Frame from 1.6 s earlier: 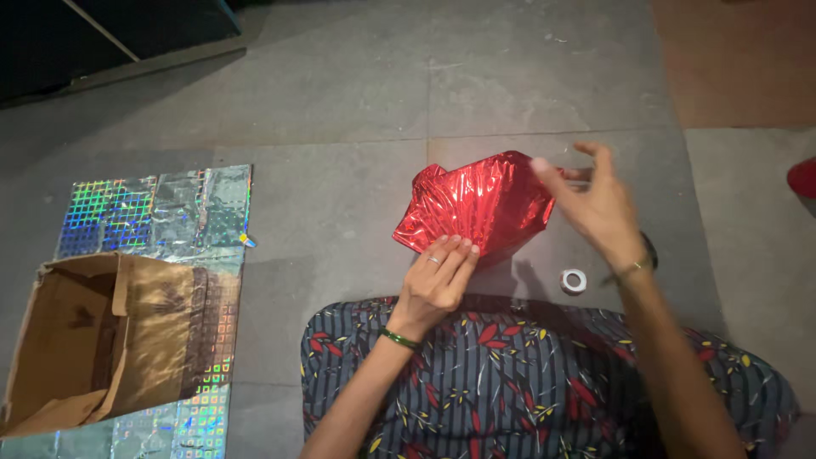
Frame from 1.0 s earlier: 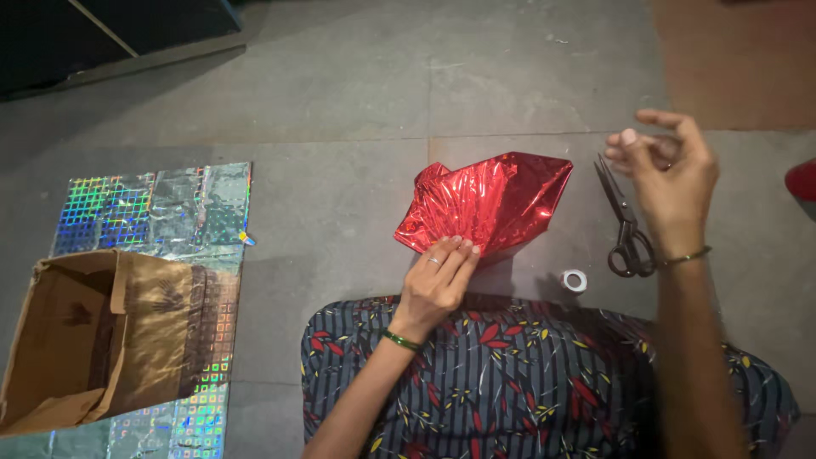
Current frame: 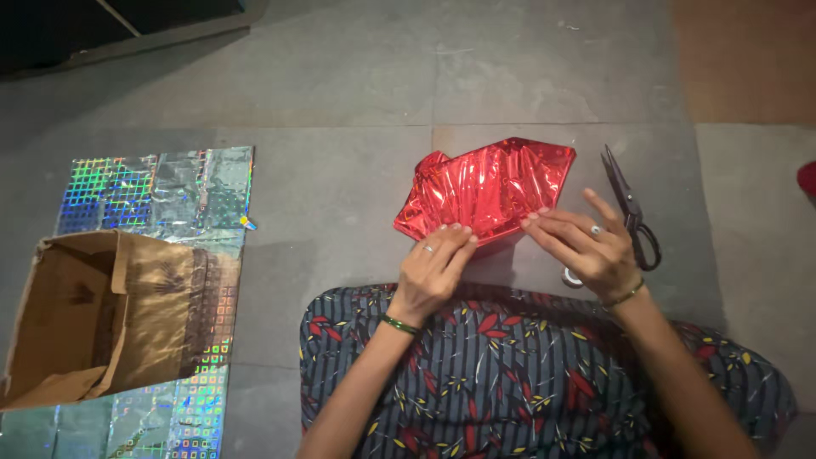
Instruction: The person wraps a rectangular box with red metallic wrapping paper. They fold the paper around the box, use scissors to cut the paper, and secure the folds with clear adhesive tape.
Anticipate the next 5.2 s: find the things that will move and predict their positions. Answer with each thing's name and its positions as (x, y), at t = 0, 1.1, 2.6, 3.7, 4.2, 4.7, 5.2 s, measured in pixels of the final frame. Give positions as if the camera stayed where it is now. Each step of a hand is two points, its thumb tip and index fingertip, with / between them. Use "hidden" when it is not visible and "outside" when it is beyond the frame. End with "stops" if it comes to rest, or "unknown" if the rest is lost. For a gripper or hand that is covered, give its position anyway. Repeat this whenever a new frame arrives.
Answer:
box wrapped in red metallic paper: (485, 194) (487, 183) (477, 182) stops
small roll of clear tape: (573, 278) (573, 278) (571, 271) (593, 269) (515, 220) (513, 225) (520, 238)
left hand: (463, 258)/(472, 235) (501, 237)/(494, 231) (493, 239)/(490, 236) stops
right hand: (546, 235)/(526, 223) (558, 195)/(532, 182) (582, 271)/(593, 277) (611, 266)/(595, 257) (547, 213)/(547, 196) (547, 213)/(552, 196) (547, 231)/(547, 230)

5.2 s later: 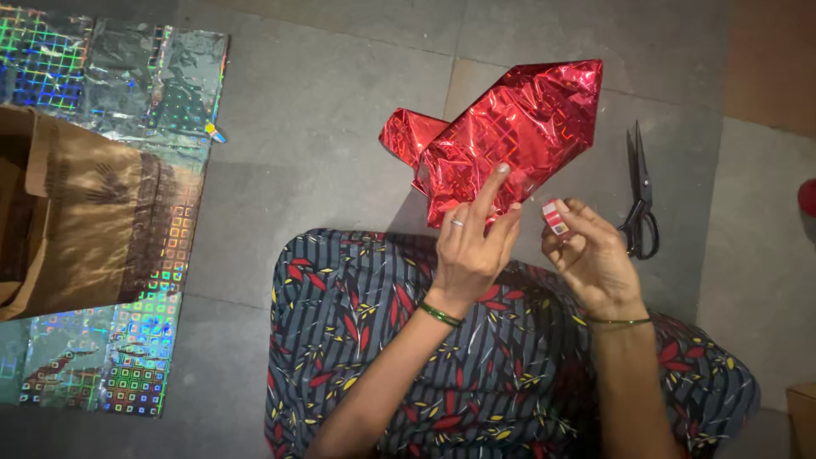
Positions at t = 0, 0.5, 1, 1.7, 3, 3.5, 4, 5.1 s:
small roll of clear tape: (557, 218) (548, 228) (536, 231) (519, 222) (703, 227) (563, 150) (561, 214) (570, 228)
left hand: (515, 212)/(512, 202) (511, 210)/(507, 207) (512, 209)/(507, 200) (528, 196)/(526, 181) (512, 227)/(533, 191) (506, 227)/(518, 198) (505, 221)/(522, 197) (509, 224)/(526, 194)
right hand: (566, 208)/(566, 206) (557, 219)/(550, 216) (548, 225)/(538, 221) (539, 227)/(527, 219) (723, 222)/(739, 187) (567, 143)/(581, 107) (564, 213)/(581, 193) (570, 230)/(588, 216)

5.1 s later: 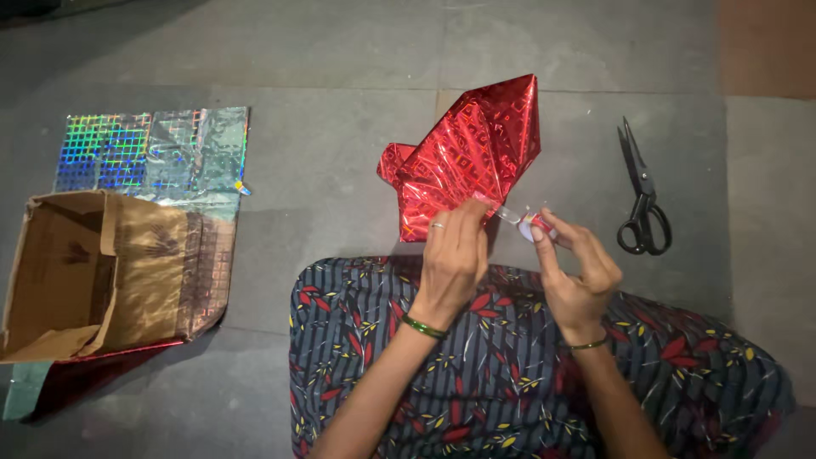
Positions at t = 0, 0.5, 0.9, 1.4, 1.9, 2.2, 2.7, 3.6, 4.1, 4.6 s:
box wrapped in red metallic paper: (464, 158) (475, 153) (482, 148) (470, 139) (451, 138) (417, 130) (386, 150) (424, 150) stops
small roll of clear tape: (535, 227) (531, 231) (520, 227) (502, 208) (480, 192) (435, 163) (358, 159) (417, 178) stops
black scissors: (643, 194) (643, 194) (643, 194) (643, 194) (643, 194) (643, 194) (643, 194) (643, 194) (643, 194) (666, 194)
left hand: (479, 230)/(483, 202) (512, 207)/(492, 185) (508, 209)/(498, 183) (485, 193)/(478, 173) (439, 186)/(437, 159) (386, 168)/(378, 149) (331, 195)/(329, 187) (402, 219)/(390, 196) (427, 189)/(423, 177) (424, 187)/(421, 175)
right hand: (537, 229)/(549, 213) (534, 239)/(553, 223) (520, 239)/(537, 217) (507, 220)/(516, 195) (485, 197)/(491, 185) (443, 168)/(450, 151) (374, 161)/(358, 143) (431, 171)/(410, 164) (507, 172)/(504, 155) (636, 228)/(677, 227)

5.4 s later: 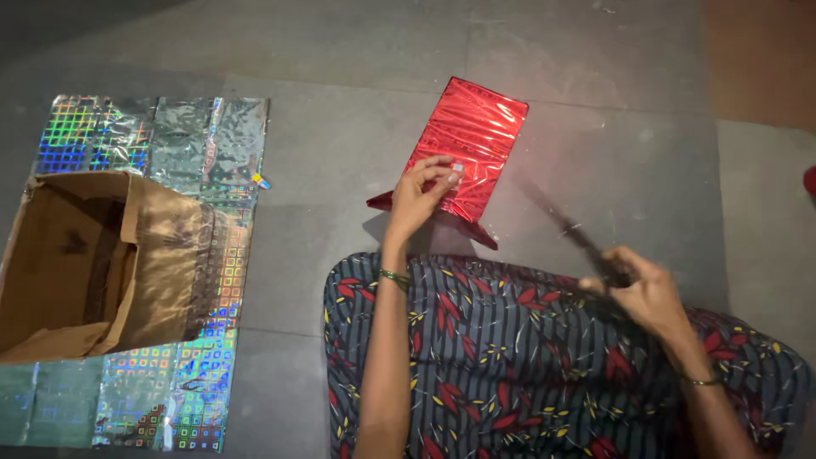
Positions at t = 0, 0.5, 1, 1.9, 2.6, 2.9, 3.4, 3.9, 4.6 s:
small roll of clear tape: (456, 171) (457, 171) (457, 169) (488, 191) (531, 242) (528, 244) (518, 242) (506, 241) (506, 241)
black scissors: (584, 242) (532, 226) (527, 215) (590, 209) (576, 208) (583, 206) stops
left hand: (453, 176)/(457, 174) (456, 179)/(457, 174) (455, 179)/(458, 172) (484, 213)/(482, 200) (518, 264)/(530, 250) (513, 251)/(518, 243) (527, 251)/(526, 247) (421, 216)/(408, 198) (481, 234)/(469, 217)
right hand: (585, 284)/(604, 267) (545, 272)/(571, 242) (543, 258)/(565, 228) (578, 235)/(605, 235) (575, 240)/(592, 222) (542, 220)/(549, 209) (466, 194)/(498, 165) (491, 199)/(519, 178) (524, 216)/(529, 180)

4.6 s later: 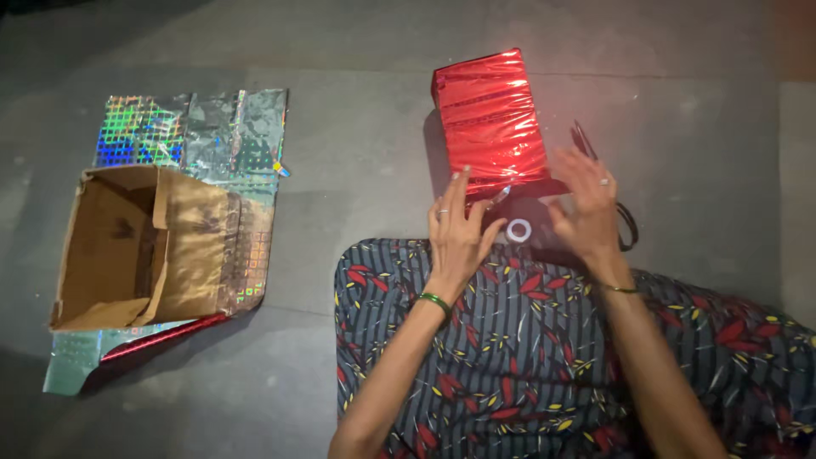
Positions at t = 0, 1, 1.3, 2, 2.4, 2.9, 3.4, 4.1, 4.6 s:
box wrapped in red metallic paper: (490, 128) (499, 125) (501, 126) (503, 121) (499, 120) (511, 121) (512, 132) stops
small roll of clear tape: (519, 229) (519, 229) (519, 229) (519, 229) (519, 229) (519, 229) (524, 230) (591, 264) (574, 280)
left hand: (499, 221)/(485, 205) (477, 200)/(472, 194) (476, 197)/(468, 193) (476, 188)/(462, 192) (477, 188)/(463, 195) (477, 186)/(464, 192) (425, 194)/(435, 195) (557, 275)/(555, 241) (545, 262)/(552, 259)
right hand: (547, 202)/(550, 163) (537, 201)/(559, 163) (544, 188)/(564, 160) (565, 170)/(578, 146) (558, 205)/(535, 168) (565, 205)/(549, 190) (516, 247)/(524, 230) (611, 271)/(580, 254) (585, 290)/(582, 285)

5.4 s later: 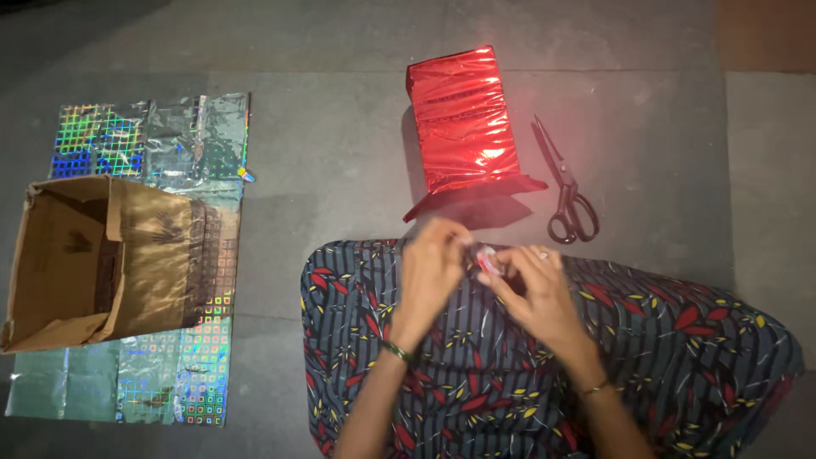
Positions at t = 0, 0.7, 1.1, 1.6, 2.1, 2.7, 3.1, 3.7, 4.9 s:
small roll of clear tape: (488, 261) (465, 238) (462, 238) (465, 236) (467, 236) (464, 235) (464, 234) (468, 231) (464, 240)
black scissors: (566, 187) (566, 187) (566, 187) (566, 187) (566, 187) (566, 187) (566, 187) (577, 186) (557, 219)
left hand: (459, 238)/(462, 236) (450, 176)/(444, 169) (450, 180)/(444, 173) (444, 178)/(441, 166) (462, 198)/(457, 179) (437, 203)/(427, 198) (468, 234)/(459, 234) (471, 239)/(464, 239) (472, 250)/(468, 250)
right hand: (481, 279)/(495, 265) (463, 237)/(469, 247) (460, 238)/(468, 247) (463, 234)/(470, 243) (466, 235)/(470, 242) (471, 235)/(466, 239) (472, 235)/(465, 239) (563, 222)/(585, 215) (584, 256)/(608, 230)

